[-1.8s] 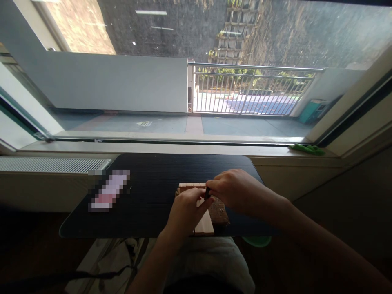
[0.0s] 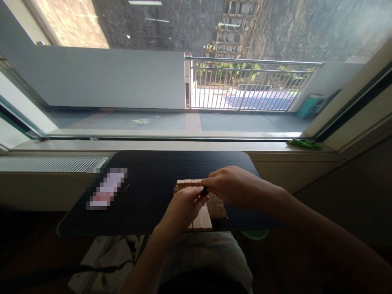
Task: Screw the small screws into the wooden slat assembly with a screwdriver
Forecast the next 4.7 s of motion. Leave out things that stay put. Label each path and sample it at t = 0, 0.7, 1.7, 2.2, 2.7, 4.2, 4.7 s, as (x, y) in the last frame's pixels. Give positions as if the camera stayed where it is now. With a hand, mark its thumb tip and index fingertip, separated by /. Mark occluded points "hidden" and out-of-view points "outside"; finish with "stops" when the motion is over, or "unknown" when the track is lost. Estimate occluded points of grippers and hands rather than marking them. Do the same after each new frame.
left hand: (204, 197)/(206, 201) (206, 195)/(208, 196) (206, 194)/(210, 186) (208, 192)/(207, 182) (207, 194)/(208, 187) (205, 191)/(208, 190) (207, 192)/(209, 194)
right hand: (212, 189)/(207, 194) (210, 187)/(212, 194) (209, 187)/(210, 193) (208, 186)/(212, 190) (204, 186)/(212, 190) (210, 184)/(207, 186) (210, 185)/(214, 192)

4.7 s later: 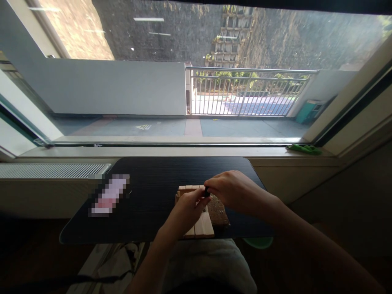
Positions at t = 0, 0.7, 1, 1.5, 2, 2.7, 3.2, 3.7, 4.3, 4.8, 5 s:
left hand: (209, 198)/(210, 200) (209, 198)/(211, 189) (211, 197)/(203, 177) (207, 198)/(210, 194) (208, 198)/(210, 195) (210, 199)/(208, 200) (209, 198)/(207, 199) (210, 197)/(207, 198) (210, 197)/(211, 201) (208, 198)/(208, 201) (206, 197)/(208, 200)
right hand: (211, 190)/(215, 197) (212, 190)/(214, 196) (211, 190)/(214, 195) (209, 190)/(214, 195) (209, 190)/(213, 195) (204, 191)/(214, 196) (202, 189)/(214, 195) (202, 188)/(215, 195) (211, 191)/(203, 186) (211, 190)/(202, 192) (209, 190)/(200, 184)

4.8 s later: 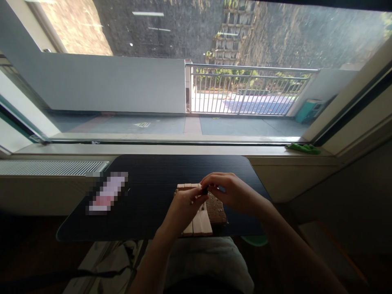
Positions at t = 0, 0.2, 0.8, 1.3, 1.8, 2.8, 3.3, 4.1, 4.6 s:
left hand: (207, 196)/(207, 200) (205, 195)/(207, 198) (207, 194)/(211, 193) (208, 195)/(207, 194) (206, 195)/(206, 193) (205, 197)/(208, 193) (206, 197)/(207, 197) (196, 193)/(190, 206) (193, 190)/(189, 204)
right hand: (210, 189)/(201, 191) (208, 188)/(198, 183) (207, 188)/(199, 183) (208, 188)/(202, 182) (205, 188)/(201, 183) (209, 188)/(198, 185) stops

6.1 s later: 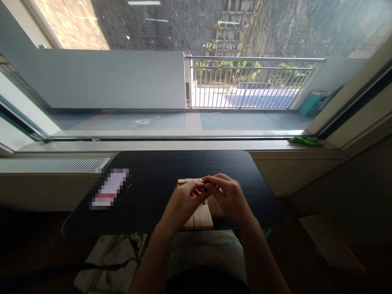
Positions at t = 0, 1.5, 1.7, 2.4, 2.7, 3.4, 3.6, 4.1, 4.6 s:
left hand: (210, 190)/(208, 190) (209, 191)/(210, 193) (209, 191)/(212, 190) (209, 191)/(210, 179) (207, 190)/(211, 192) (207, 190)/(210, 189) (207, 191)/(209, 181) (209, 191)/(207, 196) (209, 193)/(207, 198)
right hand: (206, 184)/(200, 181) (213, 183)/(210, 192) (215, 183)/(215, 192) (213, 182)/(214, 189) (211, 183)/(212, 188) (210, 183)/(211, 187) (209, 183)/(212, 187) (208, 184)/(211, 190) (204, 184)/(210, 189)

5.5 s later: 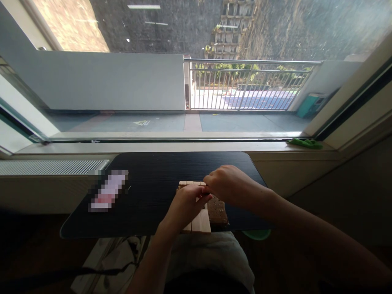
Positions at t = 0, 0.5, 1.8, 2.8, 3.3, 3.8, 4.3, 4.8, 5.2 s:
wooden slat assembly: (194, 207) (191, 206) (199, 202) (200, 199) stops
left hand: (209, 195)/(210, 199) (174, 198)/(179, 192) (188, 220)/(184, 189) (191, 217)/(184, 188) stops
right hand: (210, 187)/(214, 191) (202, 186)/(210, 188) (217, 189)/(212, 192) (211, 185)/(215, 191) (208, 185)/(216, 191) (206, 189)/(206, 185) (213, 187)/(212, 188) (211, 189)/(211, 187) (209, 187)/(210, 185)

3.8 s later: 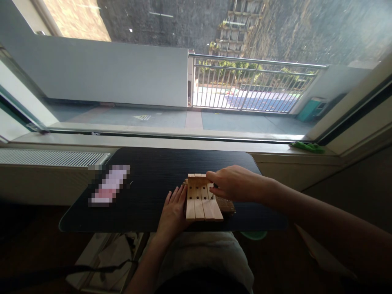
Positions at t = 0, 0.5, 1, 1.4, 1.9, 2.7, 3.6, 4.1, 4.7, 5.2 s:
right hand: (212, 189)/(212, 184) (219, 187)/(218, 188) (217, 189)/(217, 186) (215, 186)/(215, 185) (212, 183)/(216, 180) (218, 189)/(215, 190) (210, 188)/(211, 187) (209, 187)/(213, 184) (222, 188)/(219, 188) (226, 187)/(228, 193)

